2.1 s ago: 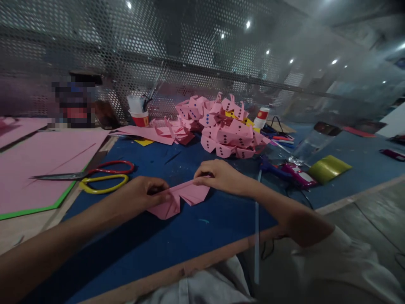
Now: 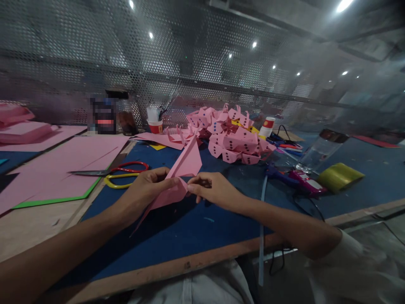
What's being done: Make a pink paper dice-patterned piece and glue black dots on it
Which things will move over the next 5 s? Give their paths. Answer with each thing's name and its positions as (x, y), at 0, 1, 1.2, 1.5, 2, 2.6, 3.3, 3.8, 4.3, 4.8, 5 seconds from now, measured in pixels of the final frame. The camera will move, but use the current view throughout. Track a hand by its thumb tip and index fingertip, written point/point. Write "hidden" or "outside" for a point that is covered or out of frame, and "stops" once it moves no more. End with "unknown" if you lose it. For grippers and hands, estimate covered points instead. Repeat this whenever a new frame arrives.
folded pink paper cutout: (178, 182) (184, 187) (184, 186) (184, 187) (185, 187) (183, 185) (181, 184) (180, 182) (178, 183) (180, 184) (182, 185)
left hand: (180, 181)/(178, 183) (189, 189)/(187, 190) (189, 189)/(188, 190) (189, 190)/(189, 189) (189, 192)/(189, 191) (187, 189)/(185, 189) (188, 186)/(187, 186) (185, 185)/(186, 182) (186, 184)/(186, 181) (187, 185)/(188, 181) (189, 189)/(191, 184)
right hand: (189, 187)/(188, 189) (186, 192)/(188, 196) (187, 191)/(189, 197) (187, 192)/(191, 198) (187, 192)/(191, 199) (186, 193)/(189, 196) (185, 192)/(190, 196) (185, 202)/(187, 194) (187, 196)/(187, 192) (185, 193)/(186, 190) (186, 193)/(185, 194)

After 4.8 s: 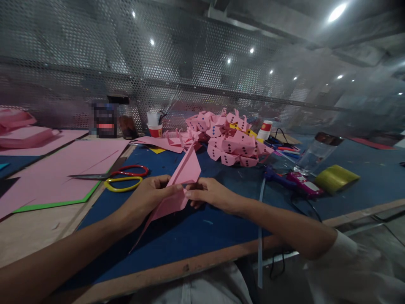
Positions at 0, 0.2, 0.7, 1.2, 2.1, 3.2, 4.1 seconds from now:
folded pink paper cutout: (179, 187) (181, 188) (182, 190) stops
left hand: (186, 188)/(187, 184) (188, 191)/(190, 187) (190, 196)/(191, 189) (189, 199)/(192, 187) (192, 195)/(193, 185) (191, 200)/(194, 190) (190, 194)/(192, 189)
right hand: (184, 196)/(185, 193) (185, 195)/(184, 196) (186, 199)/(185, 199) (185, 201)/(191, 200) (187, 201)/(191, 201) (186, 203)/(188, 203) (188, 200)/(189, 198)

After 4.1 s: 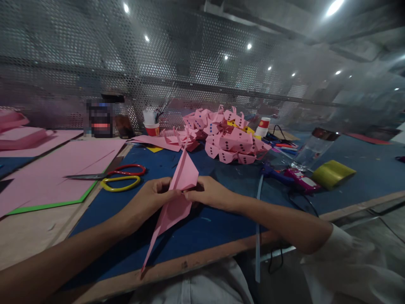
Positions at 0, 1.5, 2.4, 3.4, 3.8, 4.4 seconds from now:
folded pink paper cutout: (178, 191) (180, 191) (180, 187) (181, 179) (185, 183) (201, 167)
left hand: (187, 192)/(189, 187) (186, 193)/(189, 184) (185, 191)/(185, 187) (179, 182)/(175, 190) (184, 186)/(184, 195) (169, 169)/(180, 176)
right hand: (186, 198)/(187, 196) (186, 196)/(186, 196) (191, 197)/(188, 193) (201, 159)/(197, 171) (189, 180)/(182, 179) (203, 159)/(200, 161)

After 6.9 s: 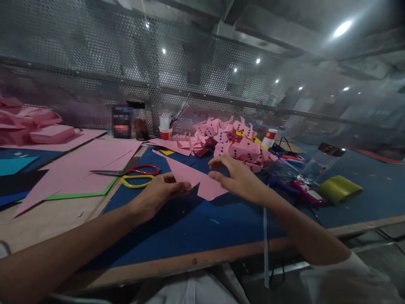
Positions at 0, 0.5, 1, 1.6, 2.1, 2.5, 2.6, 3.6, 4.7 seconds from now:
folded pink paper cutout: (199, 179) (215, 157) (208, 177) (207, 188) stops
black paper piece: (19, 182) (19, 182) (19, 182) (19, 182) (19, 182) (19, 182) (19, 182) (25, 179) (81, 144)
left hand: (193, 184)/(193, 179) (178, 168)/(177, 165) (164, 165)/(167, 163) (163, 171)/(166, 173) (163, 172)/(167, 174) (159, 173)/(168, 174) (159, 173)/(168, 174) (39, 178)/(35, 170) (82, 138)/(79, 133)
right hand: (211, 175)/(210, 168) (226, 156)/(225, 158) (218, 171)/(216, 174) (217, 181)/(215, 183) stops

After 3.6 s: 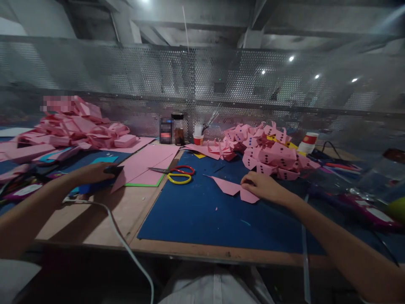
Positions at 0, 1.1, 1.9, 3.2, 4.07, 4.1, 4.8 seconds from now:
black paper piece: (113, 171) (147, 148) (191, 161) (169, 141) (215, 171) (216, 171) (217, 180)
red and yellow scissors: (173, 173) (173, 173) (173, 173) (176, 170) (243, 163) stops
left hand: (120, 170)/(118, 165) (149, 143)/(146, 140) (188, 164)/(189, 160) (172, 151)/(173, 144) (220, 180)/(217, 171) (220, 181)/(217, 172) (215, 184)/(216, 181)
right hand: (245, 185)/(243, 187) (245, 184)/(243, 184) (201, 163)/(204, 168) (183, 176)/(186, 172) (232, 171)/(234, 180) stops

